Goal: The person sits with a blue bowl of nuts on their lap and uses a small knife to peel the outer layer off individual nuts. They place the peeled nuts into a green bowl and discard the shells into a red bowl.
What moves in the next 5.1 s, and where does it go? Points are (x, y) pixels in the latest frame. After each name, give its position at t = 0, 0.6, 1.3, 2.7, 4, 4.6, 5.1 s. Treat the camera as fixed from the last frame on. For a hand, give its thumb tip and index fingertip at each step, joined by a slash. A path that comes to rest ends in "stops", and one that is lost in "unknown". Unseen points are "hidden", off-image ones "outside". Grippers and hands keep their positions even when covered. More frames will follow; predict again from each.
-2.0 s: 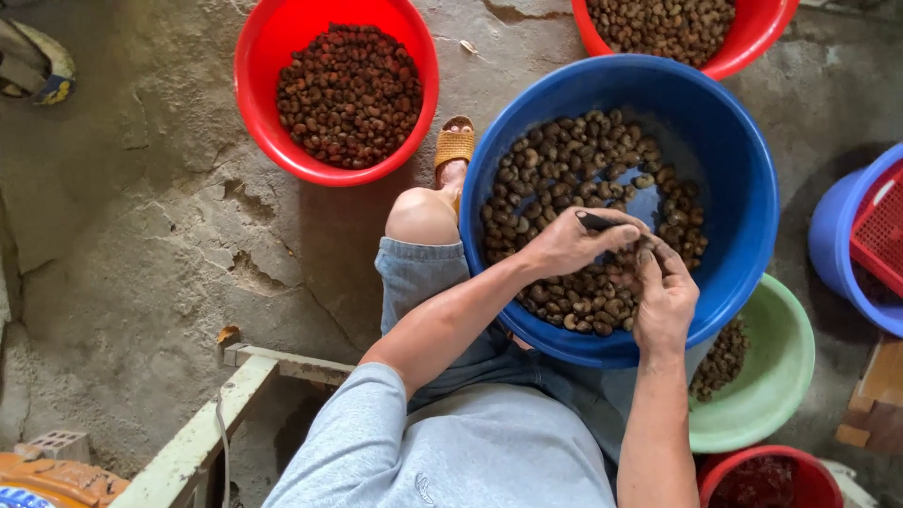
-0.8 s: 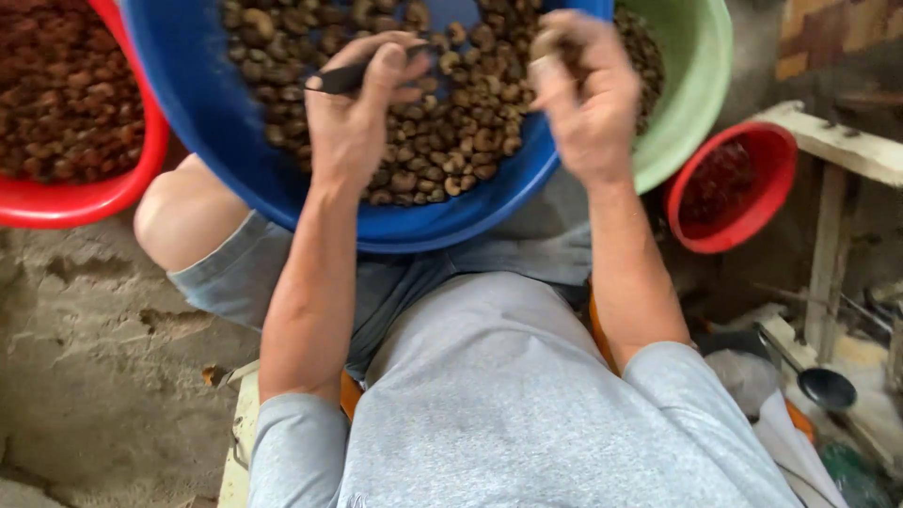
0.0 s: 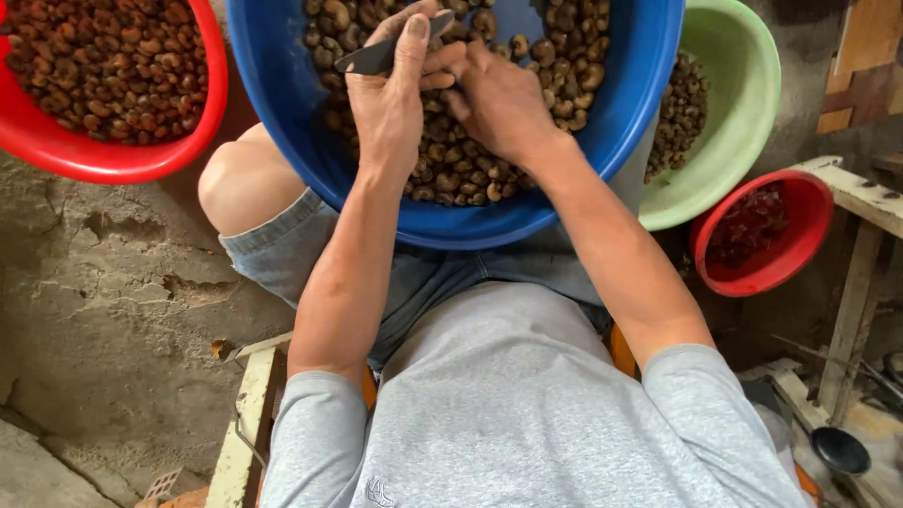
small black knife: (391, 49) (424, 59) (425, 67) (399, 49) (438, 62) (445, 71) (449, 72)
left hand: (415, 34)/(426, 6) (458, 46)/(470, 20) (466, 62)/(481, 38) (426, 40)/(438, 19) (477, 54)/(495, 38) (485, 60)/(502, 40) (486, 61)/(507, 38)
right hand: (460, 94)/(449, 62) (492, 46)/(482, 28) (511, 54)/(497, 38) (557, 79)/(556, 67) (503, 78)/(512, 46) (506, 79)/(510, 54) (524, 60)/(513, 44)

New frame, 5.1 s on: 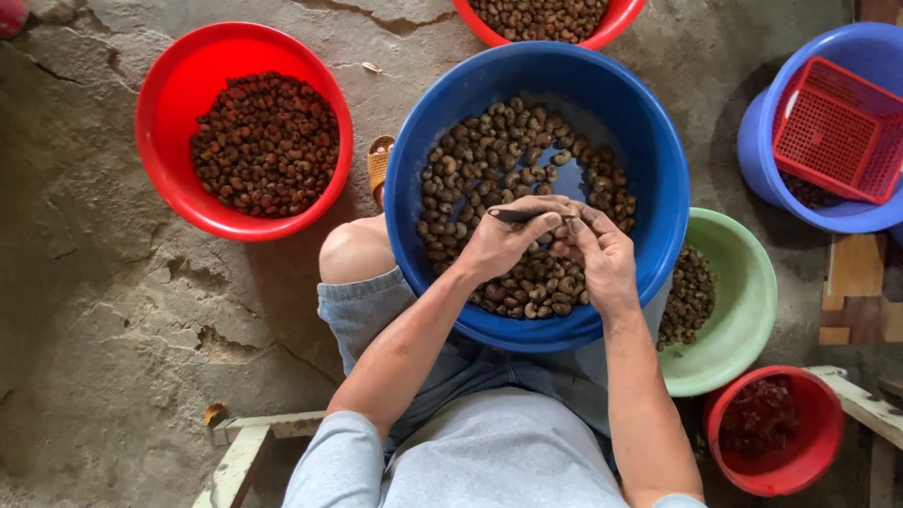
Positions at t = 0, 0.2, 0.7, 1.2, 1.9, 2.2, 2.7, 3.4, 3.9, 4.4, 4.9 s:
small black knife: (525, 214) (524, 213) (530, 215) (518, 205) (524, 212) (521, 211) (504, 199) (503, 189) (503, 189) (514, 198) (521, 206)
brown cashew nut: (567, 216) (571, 212) (561, 222) (558, 215) (562, 218) (558, 220) (672, 223) hidden hidden hidden hidden
left hand: (552, 213)/(567, 204) (551, 212)/(567, 203) (551, 214)/(563, 205) (538, 203)/(553, 196) (545, 215)/(561, 208) (539, 214)/(554, 206) (537, 195)/(547, 191) (529, 189)/(533, 175) (532, 187)/(536, 174) (545, 199)/(555, 187) (556, 213)/(565, 204)
right hand: (574, 220)/(567, 209) (575, 219)/(568, 207) (562, 230)/(566, 214) (563, 226)/(570, 213) (559, 224)/(562, 204) (560, 229)/(561, 208) (653, 233)/(665, 221) (591, 221)/(594, 199) (561, 207)/(574, 192) (551, 216)/(559, 184) (556, 221)/(563, 192)

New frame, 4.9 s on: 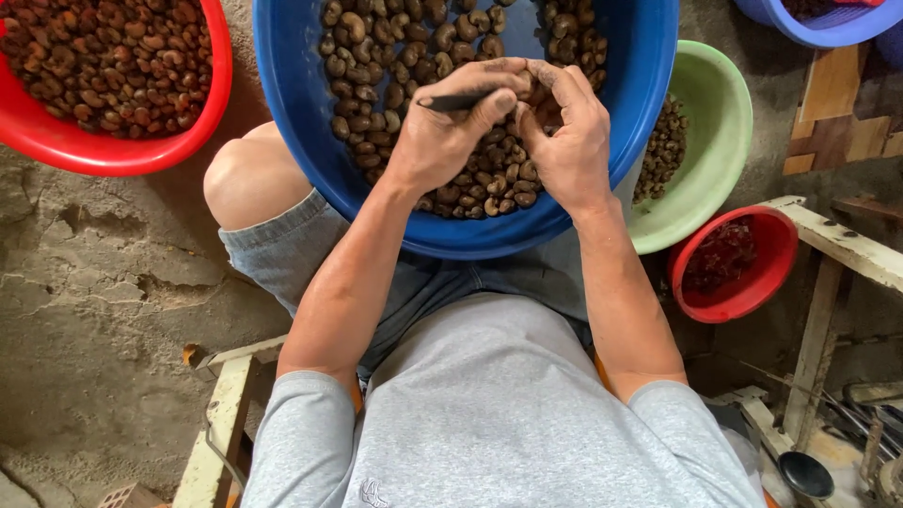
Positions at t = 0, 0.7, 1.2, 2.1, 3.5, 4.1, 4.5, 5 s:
small black knife: (464, 100) (453, 95) (450, 84) (447, 74) (470, 99) stops
brown cashew nut: (526, 86) (518, 90) (702, 99) hidden hidden hidden hidden hidden
left hand: (512, 103)/(524, 87) (500, 99)/(513, 77) (494, 81)/(502, 63) (479, 62)/(493, 50) (509, 102)/(518, 84) (498, 93)/(514, 72) (501, 94)/(519, 76) (503, 96)/(526, 81)
right hand: (515, 112)/(520, 67) (511, 103)/(504, 80) (692, 107)/(704, 74) (551, 93)/(550, 61) (515, 102)/(520, 64) (522, 111)/(526, 77) (522, 118)/(534, 82) (524, 109)/(527, 83)

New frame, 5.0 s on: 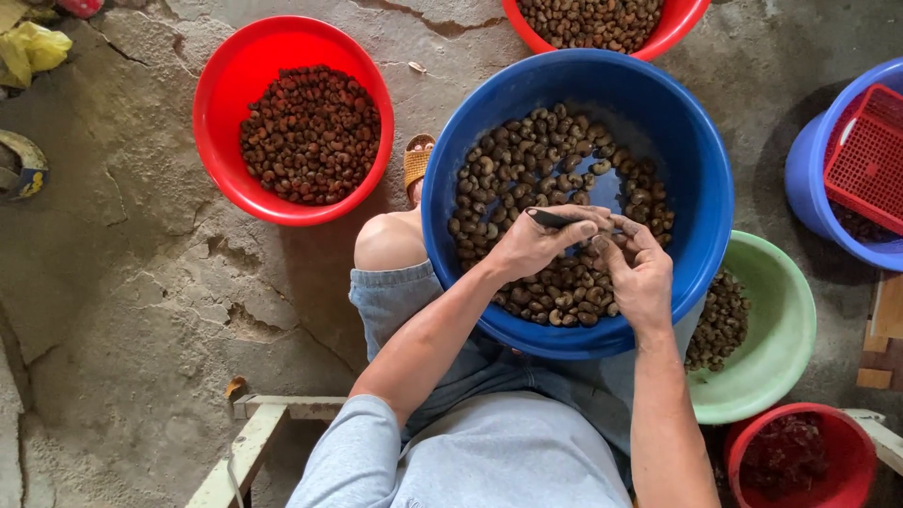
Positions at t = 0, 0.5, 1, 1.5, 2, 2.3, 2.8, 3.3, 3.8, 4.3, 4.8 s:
small black knife: (564, 220) (559, 221) (560, 217) (556, 216) (553, 214) (554, 212) (549, 209) (561, 212) (562, 214) stops
brown cashew nut: (601, 236) (605, 239) (604, 227) (606, 225) (633, 232) (770, 282) hidden hidden hidden hidden hidden
left hand: (589, 223)/(607, 218) (588, 225)/(605, 219) (588, 221)/(604, 212) (585, 219)/(600, 213) (578, 213)/(591, 205) (580, 216)/(587, 210) (574, 209)/(580, 202) (576, 215)/(586, 210) (577, 215)/(583, 210) (585, 212)/(592, 206) (588, 216)/(598, 203)
right hand: (600, 238)/(606, 222) (605, 236)/(599, 219) (607, 237)/(596, 222) (603, 236)/(599, 222) (633, 230)/(632, 225) (755, 285)/(766, 274) (631, 258)/(630, 239) (588, 265)/(597, 251) (574, 267)/(578, 257) (581, 234)/(579, 232) (599, 224)/(598, 219)

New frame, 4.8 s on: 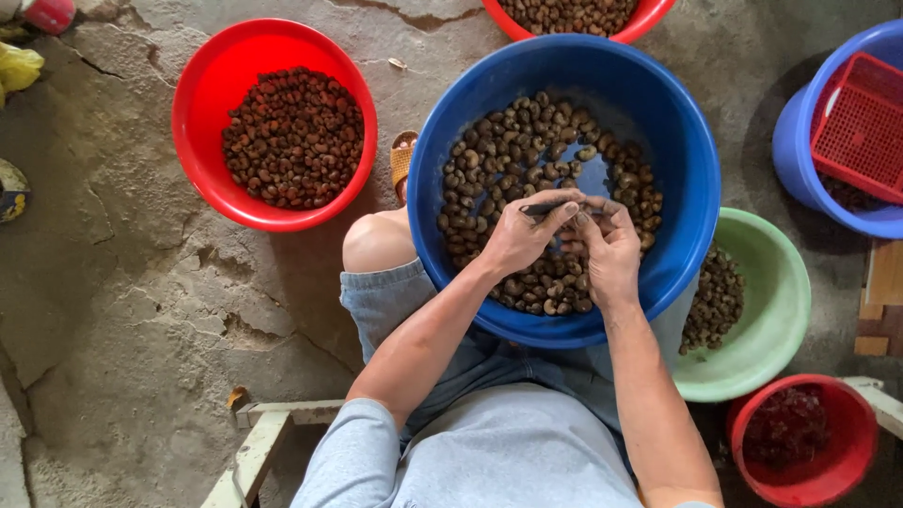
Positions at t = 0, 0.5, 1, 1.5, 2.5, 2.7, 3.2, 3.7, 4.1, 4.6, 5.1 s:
brown cashew nut: (583, 209) (587, 212) (585, 212) (590, 217) (585, 219) (587, 220) (595, 216) (592, 213) (596, 221) stops
left hand: (570, 208)/(580, 194) (573, 211)/(582, 201) (571, 210)/(580, 199) (575, 221)/(585, 213) (575, 222)/(584, 210) (577, 220)/(583, 208) (578, 224)/(591, 215) (575, 219)/(585, 208) (573, 215)/(587, 208) (572, 223)/(589, 215) (581, 223)/(596, 215)
right hand: (583, 215)/(583, 210) (586, 220)/(591, 204) (585, 228)/(592, 210) (580, 228)/(591, 204) (574, 230)/(582, 208) (577, 231)/(577, 213) (585, 227)/(591, 205) (586, 225)/(595, 208) (597, 228)/(600, 220) (592, 232)/(599, 221) (598, 233)/(598, 211)

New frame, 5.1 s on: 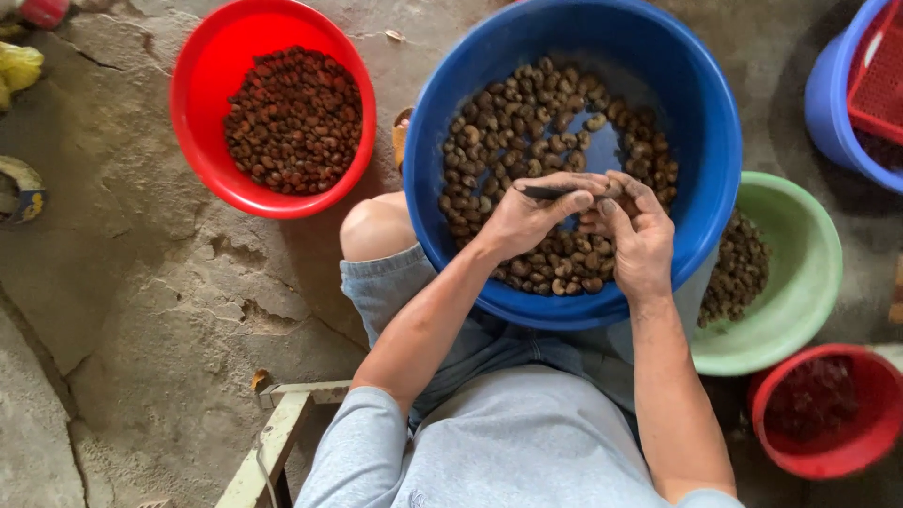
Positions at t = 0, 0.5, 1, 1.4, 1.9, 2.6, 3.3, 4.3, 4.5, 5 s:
small black knife: (555, 192) (537, 173) (526, 165) (507, 159) (514, 160) (532, 170) stops
brown cashew nut: (612, 189) (754, 214) hidden hidden hidden hidden hidden hidden hidden hidden
brown cashew nut: hidden hidden hidden hidden hidden (578, 172) (578, 177) (584, 175) (585, 176) (598, 169)
left hand: (589, 193)/(606, 183) (567, 176)/(574, 166) (555, 164)/(559, 147) (539, 154)/(545, 137) (544, 155)/(553, 142) (563, 171)/(574, 158) (564, 171)/(574, 158) (571, 177)/(581, 163) stops
right hand: (609, 203)/(610, 178) (744, 216)/(772, 201) (689, 208)/(696, 189) (569, 169)/(571, 144) (576, 165)/(584, 160) (572, 182)/(582, 151) (572, 191)/(583, 160) (575, 189)/(580, 164) (577, 191)/(584, 167) (588, 185)/(606, 156)

